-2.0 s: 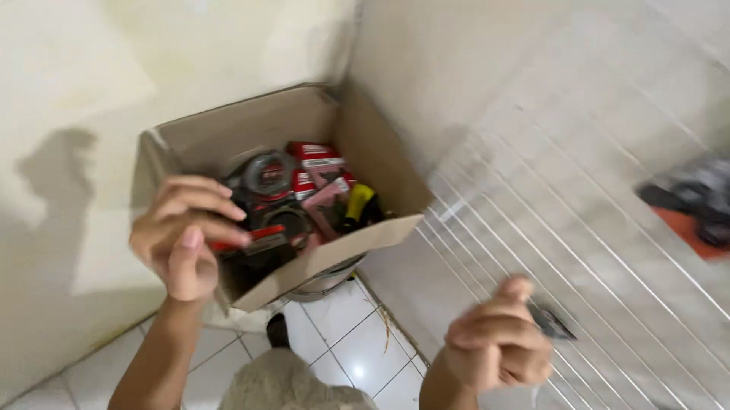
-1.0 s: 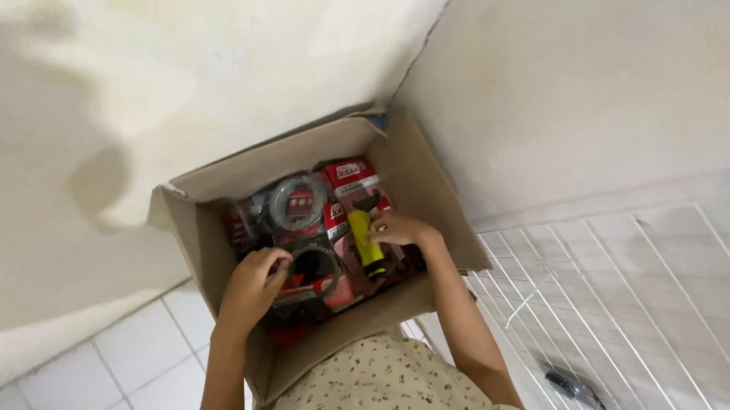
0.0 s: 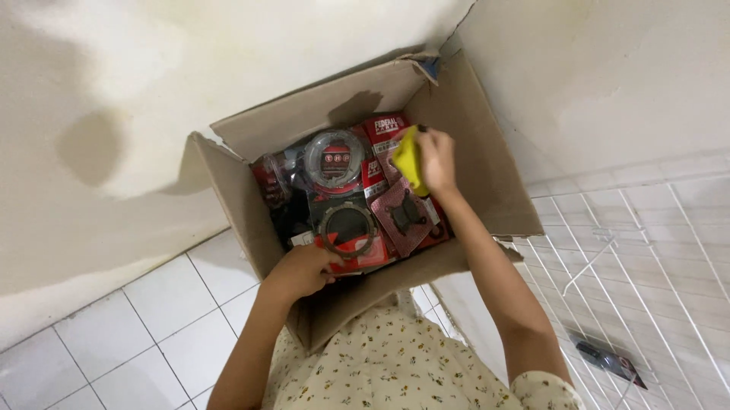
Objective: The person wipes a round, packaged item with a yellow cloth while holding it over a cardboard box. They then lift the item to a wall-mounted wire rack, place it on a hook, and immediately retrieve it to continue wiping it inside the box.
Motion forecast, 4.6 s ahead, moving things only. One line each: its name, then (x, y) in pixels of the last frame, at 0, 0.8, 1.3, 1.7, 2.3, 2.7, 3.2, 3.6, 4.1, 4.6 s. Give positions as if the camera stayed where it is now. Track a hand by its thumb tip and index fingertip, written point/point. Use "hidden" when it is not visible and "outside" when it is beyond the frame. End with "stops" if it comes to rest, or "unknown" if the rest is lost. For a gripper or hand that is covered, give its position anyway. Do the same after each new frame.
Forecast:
yellow cloth with black trim: (409, 161) (379, 196) (389, 203) (323, 226) (335, 218) (355, 195) (365, 196) (387, 196) (332, 194) (319, 198)
round THP brake shoe package: (334, 158) (336, 147) (314, 213) (310, 226) (325, 254) (332, 244) (312, 226) (311, 223) (313, 227) (318, 237)
left hand: (332, 277)/(344, 262) (308, 219)/(311, 207) (269, 216)/(289, 202) (244, 201)/(276, 189) (299, 225)/(314, 224) (295, 237)/(317, 229) (252, 236)/(270, 216) (243, 226)/(267, 207) (245, 217)/(275, 203) (254, 214)/(285, 204)
right hand: (410, 128)/(398, 140) (343, 192)/(347, 158) (376, 198)/(367, 171) (319, 253)/(302, 234) (333, 226)/(307, 218) (351, 209)/(333, 204) (351, 216)/(346, 192) (374, 212)/(371, 193) (327, 227)/(299, 215) (321, 232)/(281, 216)

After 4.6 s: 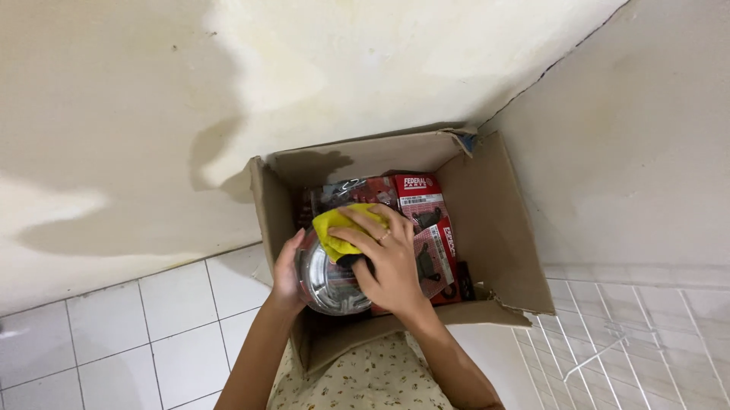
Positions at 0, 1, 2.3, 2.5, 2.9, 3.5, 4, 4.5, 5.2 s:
yellow cloth with black trim: (344, 230) (383, 241) (303, 268) (327, 239) (348, 227) (323, 271) (348, 233) (349, 232) (346, 293)
round THP brake shoe package: (336, 266) (329, 255) (332, 247) (330, 262) (336, 262) (334, 244) (333, 253) (337, 264) (336, 245)
left hand: (297, 230)/(324, 227) (289, 235)/(307, 229) (278, 232)/(307, 226) (282, 231)/(306, 228) (301, 220)/(318, 221) (293, 220)/(310, 216) (305, 218)/(320, 224) (311, 229)/(326, 230) (292, 221)/(308, 227)
right hand: (360, 255)/(330, 233) (377, 250)/(376, 230) (313, 274)/(308, 249) (340, 251)/(319, 238) (359, 249)/(333, 224) (331, 273)/(316, 258) (356, 256)/(360, 233) (342, 255)/(351, 221) (354, 305)/(350, 273)

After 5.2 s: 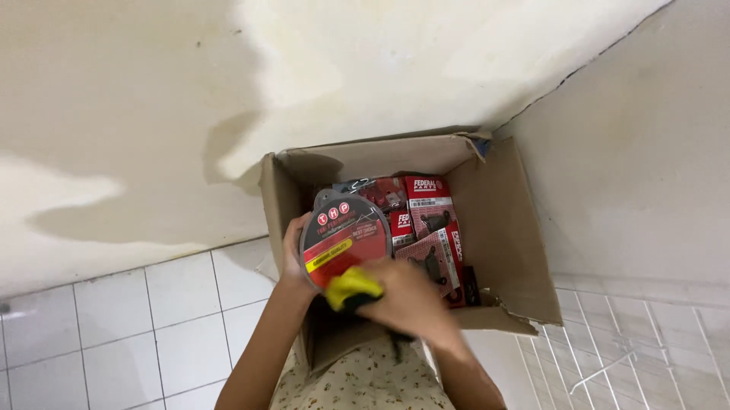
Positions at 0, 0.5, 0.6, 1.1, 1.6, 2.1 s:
yellow cloth with black trim: (354, 290) (353, 265) (356, 235) (345, 264) (347, 229) (374, 247)
left hand: (302, 215)/(318, 222) (299, 210)/(313, 213) (318, 231)/(315, 218) (306, 214)/(320, 214) (311, 218)/(328, 218) (300, 219)/(315, 212)
right hand: (361, 303)/(358, 270) (354, 285)/(347, 257) (354, 253)/(359, 224) (370, 259)/(352, 238) (344, 230)/(331, 223) (375, 251)/(371, 226)

